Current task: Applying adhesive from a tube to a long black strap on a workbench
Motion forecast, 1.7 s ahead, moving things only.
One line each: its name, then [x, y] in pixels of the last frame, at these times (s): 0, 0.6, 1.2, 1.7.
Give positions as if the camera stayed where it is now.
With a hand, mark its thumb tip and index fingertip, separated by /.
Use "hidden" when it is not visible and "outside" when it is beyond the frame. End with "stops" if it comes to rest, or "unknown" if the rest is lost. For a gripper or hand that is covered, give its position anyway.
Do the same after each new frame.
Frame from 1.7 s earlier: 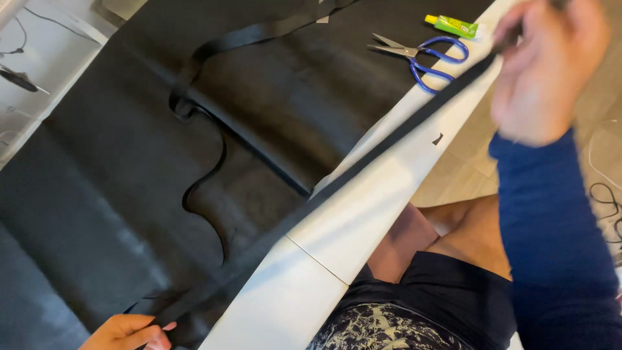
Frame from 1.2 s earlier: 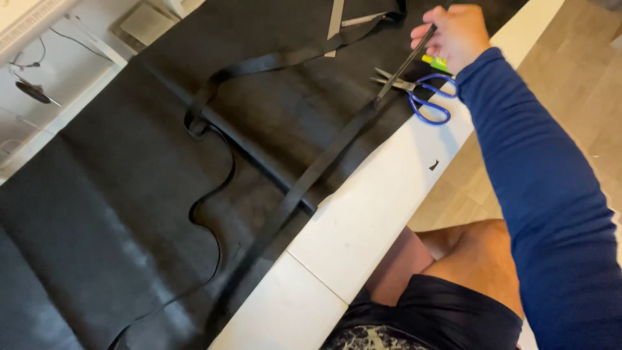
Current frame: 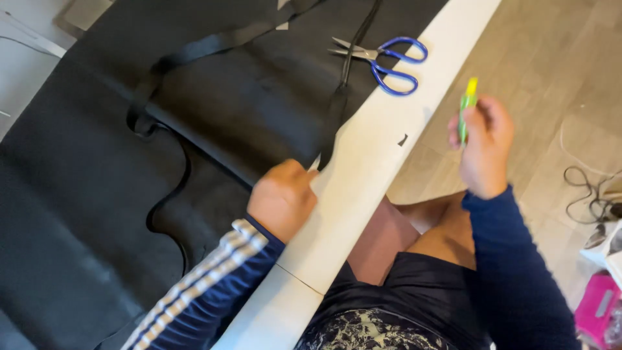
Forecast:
long black strap: [323, 160] [338, 205] [336, 182] [325, 203]
green adhesive tube: [466, 113] [419, 174] [405, 185] [334, 273]
left hand: [307, 191]/[311, 184] [341, 241]/[323, 220] [345, 160]/[351, 137] [337, 165]/[354, 134]
right hand: [466, 107]/[466, 108] [403, 177]/[406, 168] [389, 189]/[394, 182] [318, 275]/[322, 260]

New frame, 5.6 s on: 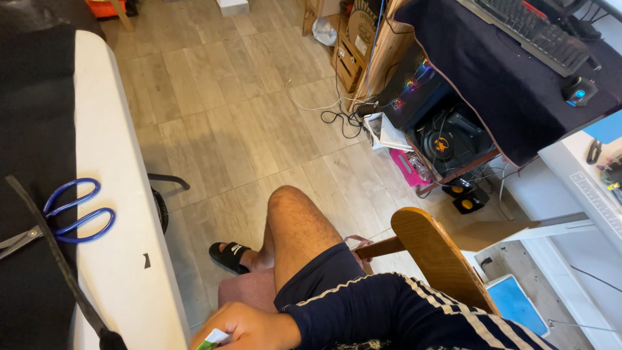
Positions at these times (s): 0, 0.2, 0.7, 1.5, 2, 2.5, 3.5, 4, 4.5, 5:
long black strap: [111, 340] [111, 340] [111, 340] [111, 340] outside outside [160, 348] stops
green adhesive tube: [210, 341] [216, 344] [209, 344] [229, 313] [216, 329] [158, 319] outside outside outside outside
right hand: outside outside outside [231, 312]/[223, 312] [215, 326]/[209, 329] [155, 322]/[161, 313] outside outside outside outside

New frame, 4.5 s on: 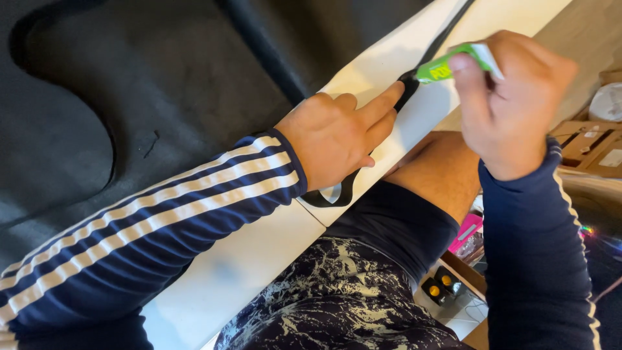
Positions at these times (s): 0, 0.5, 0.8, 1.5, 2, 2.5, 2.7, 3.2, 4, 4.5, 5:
long black strap: [404, 95] [397, 89] [397, 89] [399, 87] [399, 88] [399, 87] [400, 86] [399, 87] [396, 95] [393, 100] [389, 101]
green adhesive tube: [452, 64] [429, 63] [423, 61] [431, 60] [421, 69] [424, 64] [426, 63] [447, 54] [433, 67] [425, 70] [420, 71]
right hand: [460, 49]/[469, 80] [431, 44]/[441, 65] [425, 45]/[436, 61] [434, 46]/[434, 53] [416, 60]/[425, 60] [419, 59]/[430, 61] [421, 56]/[435, 68] [454, 43]/[447, 53] [441, 46]/[435, 66] [437, 50]/[426, 66] [432, 59]/[425, 65]

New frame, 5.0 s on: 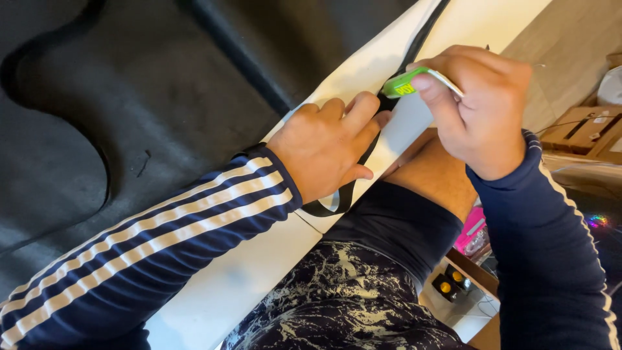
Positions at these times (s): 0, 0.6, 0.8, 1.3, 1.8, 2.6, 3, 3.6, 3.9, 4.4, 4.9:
long black strap: [383, 108] [382, 106] [383, 105] [384, 105] [382, 108] [381, 107] [381, 106] [392, 99] [399, 92] [392, 93] [393, 94]
green adhesive tube: [410, 82] [416, 71] [437, 61] [417, 73] [414, 83] [427, 71] [417, 84] [441, 75] [475, 50] [450, 66] [469, 45]
left hand: [367, 179]/[385, 111] [367, 180]/[385, 112] [368, 180]/[386, 111] [368, 178]/[385, 111] [367, 177]/[382, 113] [368, 177]/[382, 114] [368, 178]/[384, 112] [384, 175]/[394, 112] [367, 171]/[372, 130] [358, 160]/[371, 118] [359, 161]/[370, 118]
right hand: [421, 71]/[416, 74] [423, 65]/[417, 65] [447, 53]/[437, 59] [424, 61]/[418, 67] [422, 69]/[419, 78] [430, 64]/[428, 74] [423, 72]/[423, 80] [433, 76]/[431, 70] [472, 49]/[453, 51] [451, 66]/[436, 66] [461, 52]/[441, 58]

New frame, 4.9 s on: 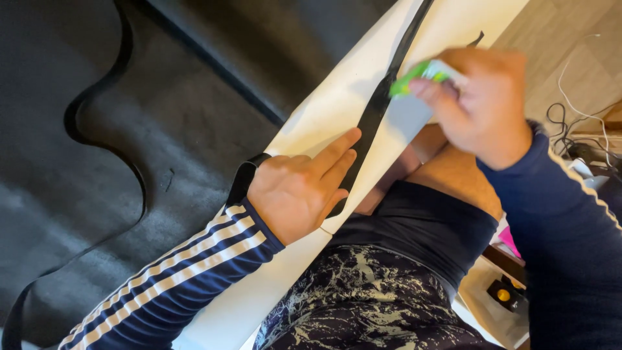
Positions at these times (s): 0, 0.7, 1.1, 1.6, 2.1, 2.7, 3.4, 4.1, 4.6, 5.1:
green adhesive tube: [418, 77] [397, 102] [421, 74] [416, 79] [416, 81] [407, 94] [410, 84] [404, 79] [398, 78] [393, 86]
right hand: [408, 85]/[398, 91] [396, 99]/[392, 97] [415, 79]/[408, 79] [412, 83]/[407, 81] [411, 84]/[415, 78] [400, 103]/[397, 98] [404, 88]/[398, 91] [401, 79]/[393, 82] [394, 80]/[394, 81] [389, 85]/[390, 85]

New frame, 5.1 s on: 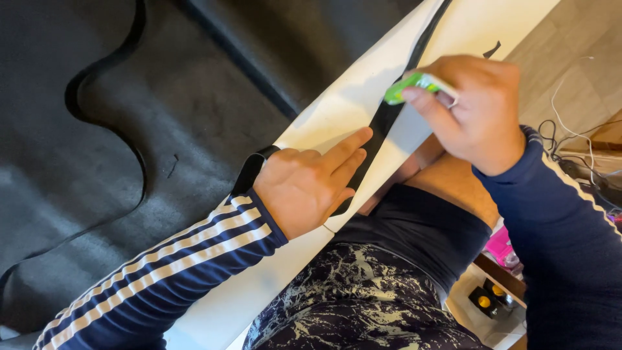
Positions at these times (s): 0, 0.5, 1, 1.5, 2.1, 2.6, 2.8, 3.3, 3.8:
green adhesive tube: [411, 87] [399, 111] [404, 108] [416, 87] [416, 92] [425, 87] [418, 100] [413, 113] [419, 112]
right hand: [409, 85]/[407, 86] [396, 109]/[394, 105] [399, 108]/[396, 105] [407, 92]/[394, 98] [409, 96]/[399, 101] [416, 96]/[402, 100] [416, 100]/[411, 100] [413, 109]/[403, 108] [415, 110]/[408, 108]

